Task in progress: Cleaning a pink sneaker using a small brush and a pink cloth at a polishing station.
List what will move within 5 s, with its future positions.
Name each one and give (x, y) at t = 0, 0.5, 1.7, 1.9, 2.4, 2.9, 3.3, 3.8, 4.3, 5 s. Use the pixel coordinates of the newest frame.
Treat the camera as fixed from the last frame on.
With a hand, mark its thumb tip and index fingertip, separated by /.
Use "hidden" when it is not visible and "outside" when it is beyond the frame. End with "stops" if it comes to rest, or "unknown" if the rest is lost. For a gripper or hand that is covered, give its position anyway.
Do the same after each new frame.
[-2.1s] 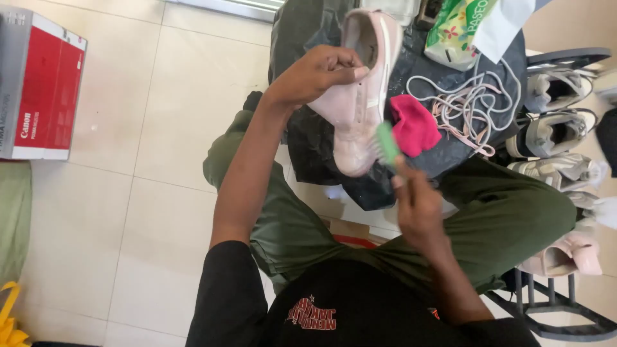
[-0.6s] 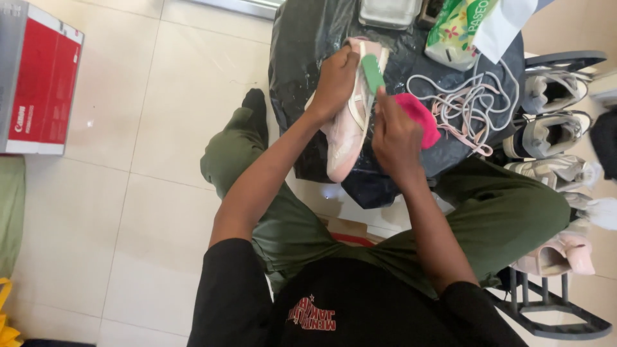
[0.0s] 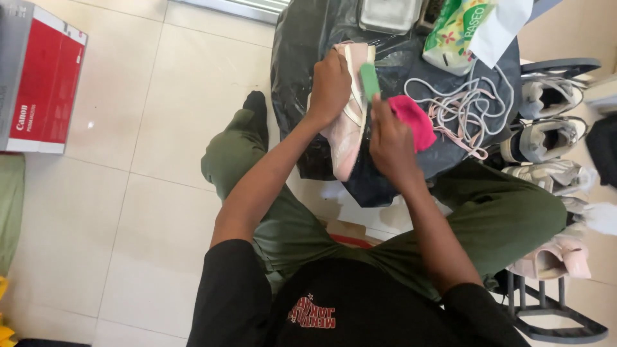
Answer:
small green brush: (372, 89) (372, 101) outside outside outside outside outside (409, 1) (402, 1) (414, 34)
left hand: (338, 55)/(341, 74) (333, 69)/(340, 77) (345, 55)/(347, 66) (346, 57)/(348, 72) (347, 56)/(348, 74) (347, 56)/(349, 71) (347, 57)/(350, 73) (351, 54)/(351, 71) stops
right hand: (375, 117)/(373, 99) (377, 129)/(373, 112) outside outside outside (441, 14)/(441, 21) outside (406, 8)/outside (402, 8)/(404, 13) (426, 60)/(435, 67)

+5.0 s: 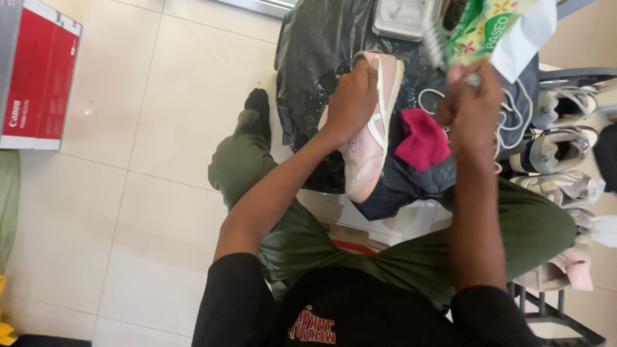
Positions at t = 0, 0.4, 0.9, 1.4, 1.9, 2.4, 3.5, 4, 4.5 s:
small green brush: (441, 50) (419, 83) (409, 65) (408, 72) (397, 138) (402, 124) (396, 98) (381, 149) (391, 69)
right hand: (451, 78)/(461, 87) (420, 102)/(423, 104) (412, 83)/(417, 93) (413, 93)/(414, 100) (395, 165)/(395, 156) (402, 149)/(400, 143) (402, 121)/(399, 120) (388, 180)/(389, 161) (397, 94)/(396, 89)

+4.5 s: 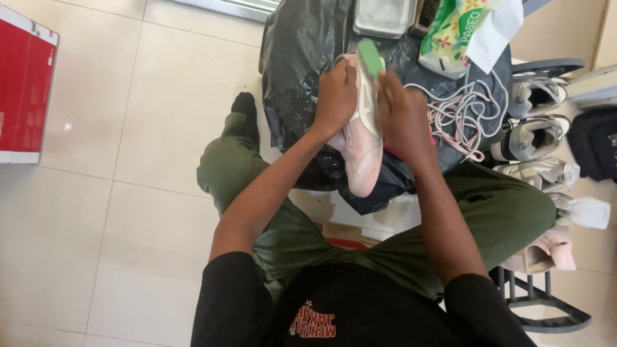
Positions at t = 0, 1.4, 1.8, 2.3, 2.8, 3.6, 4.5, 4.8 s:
pink sneaker with white stripes: (362, 123) (365, 126) (372, 125) (371, 124) (378, 123) (374, 125) (391, 132) (409, 127)
small green brush: (373, 64) (383, 113) (389, 72) (385, 122) (387, 162) (390, 110) (424, 142) (484, 131)
left hand: (349, 65)/(347, 86) (365, 83)/(370, 80) (371, 125)/(383, 82) (372, 124)/(383, 86) (376, 108)/(385, 90) (367, 86)/(375, 91) (399, 98)/(413, 99) (416, 138)/(414, 122)
right hand: (380, 88)/(379, 83) (386, 138)/(386, 132) (389, 95)/(390, 91) (388, 150)/(387, 142) (391, 187)/(389, 176) (400, 137)/(396, 125) (428, 171)/(431, 158) (479, 162)/(485, 150)

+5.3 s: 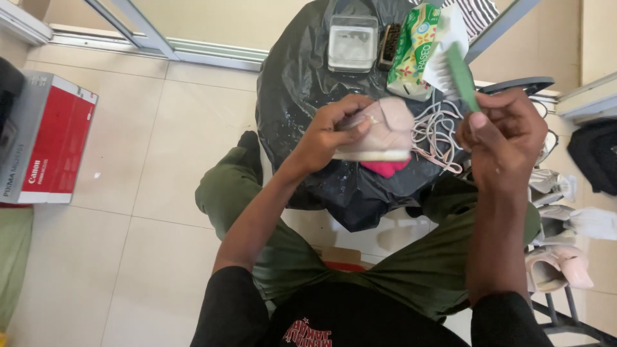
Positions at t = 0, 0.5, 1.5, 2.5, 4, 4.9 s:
pink sneaker with white stripes: (378, 132) (368, 128) (365, 140) (355, 143) (364, 139) (363, 129)
small green brush: (464, 85) (423, 137) (408, 127) (410, 143) (444, 142) (414, 145)
left hand: (368, 122)/(378, 115) (360, 96)/(350, 121) (359, 99)/(347, 125) (367, 103)/(347, 125) (376, 104)/(349, 132) (377, 97)/(360, 127)
right hand: (474, 112)/(476, 106) (435, 146)/(442, 134) (423, 140)/(427, 129) (423, 156)/(427, 143) (463, 150)/(465, 139) (436, 149)/(436, 144)

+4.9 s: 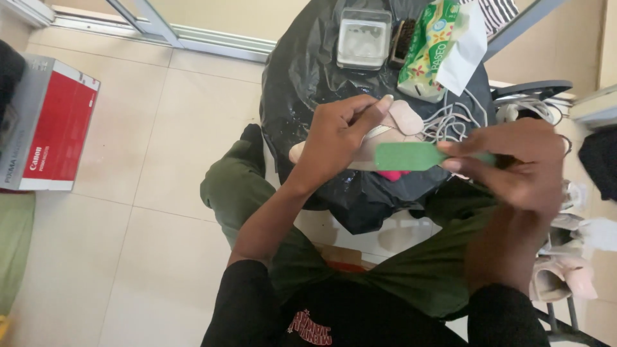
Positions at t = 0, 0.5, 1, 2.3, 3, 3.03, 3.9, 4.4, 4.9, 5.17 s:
pink sneaker with white stripes: (371, 138) (379, 139) (383, 139) (362, 141) (376, 161) (376, 161) (365, 151) (372, 169) (360, 167) (335, 143)
small green brush: (424, 156) (400, 169) (458, 126) (437, 131) (441, 126) (442, 126) (420, 158) (410, 150) (400, 150) (415, 25)
left hand: (387, 105)/(367, 136) (392, 107)/(368, 138) (378, 101)/(365, 136) (340, 107)/(353, 114) (374, 151)/(383, 126) (374, 147)/(382, 128) (363, 109)/(348, 140) (384, 117)/(371, 146) (369, 111)/(342, 142) (339, 96)/(311, 126)
right hand: (447, 162)/(447, 156) (422, 177)/(420, 174) (473, 133)/(476, 123) (454, 142)/(457, 127) (456, 147)/(463, 132) (456, 147)/(463, 131) (435, 171)/(442, 156) (429, 168)/(432, 152) (419, 161)/(424, 141) (420, 43)/(428, 42)

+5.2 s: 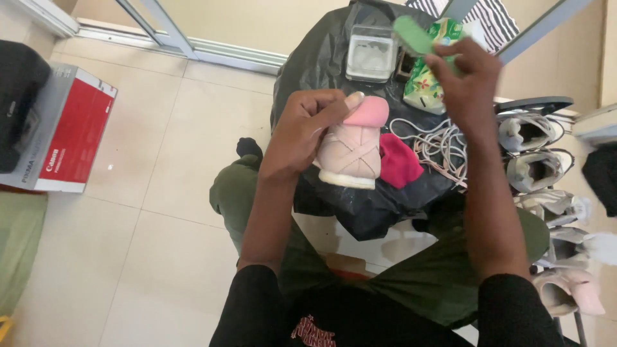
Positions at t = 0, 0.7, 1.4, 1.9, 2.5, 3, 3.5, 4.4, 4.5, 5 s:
pink sneaker with white stripes: (351, 145) (331, 136) (355, 136) (350, 141) (353, 127) (360, 144) (358, 146) (340, 137) (344, 138) (347, 139)
small green brush: (422, 42) (376, 58) (408, 52) (396, 50) (441, 77) (407, 136) (425, 135) (410, 143) (418, 142) (423, 149)
left hand: (356, 102)/(329, 129) (331, 99)/(326, 124) (361, 116)/(359, 113) (359, 104)/(352, 125) (352, 92)/(344, 118) (370, 107)/(363, 126) (362, 121)/(361, 119) (341, 98)/(338, 120) (340, 100)/(335, 124) (342, 101)/(331, 129)
right hand: (427, 58)/(435, 57) (381, 64)/(388, 63) (416, 60)/(428, 72) (397, 57)/(409, 60) (457, 94)/(454, 97) (423, 148)/(425, 133) (437, 141)/(440, 129) (425, 152)/(426, 136) (431, 149)/(434, 133) (439, 157)/(441, 141)

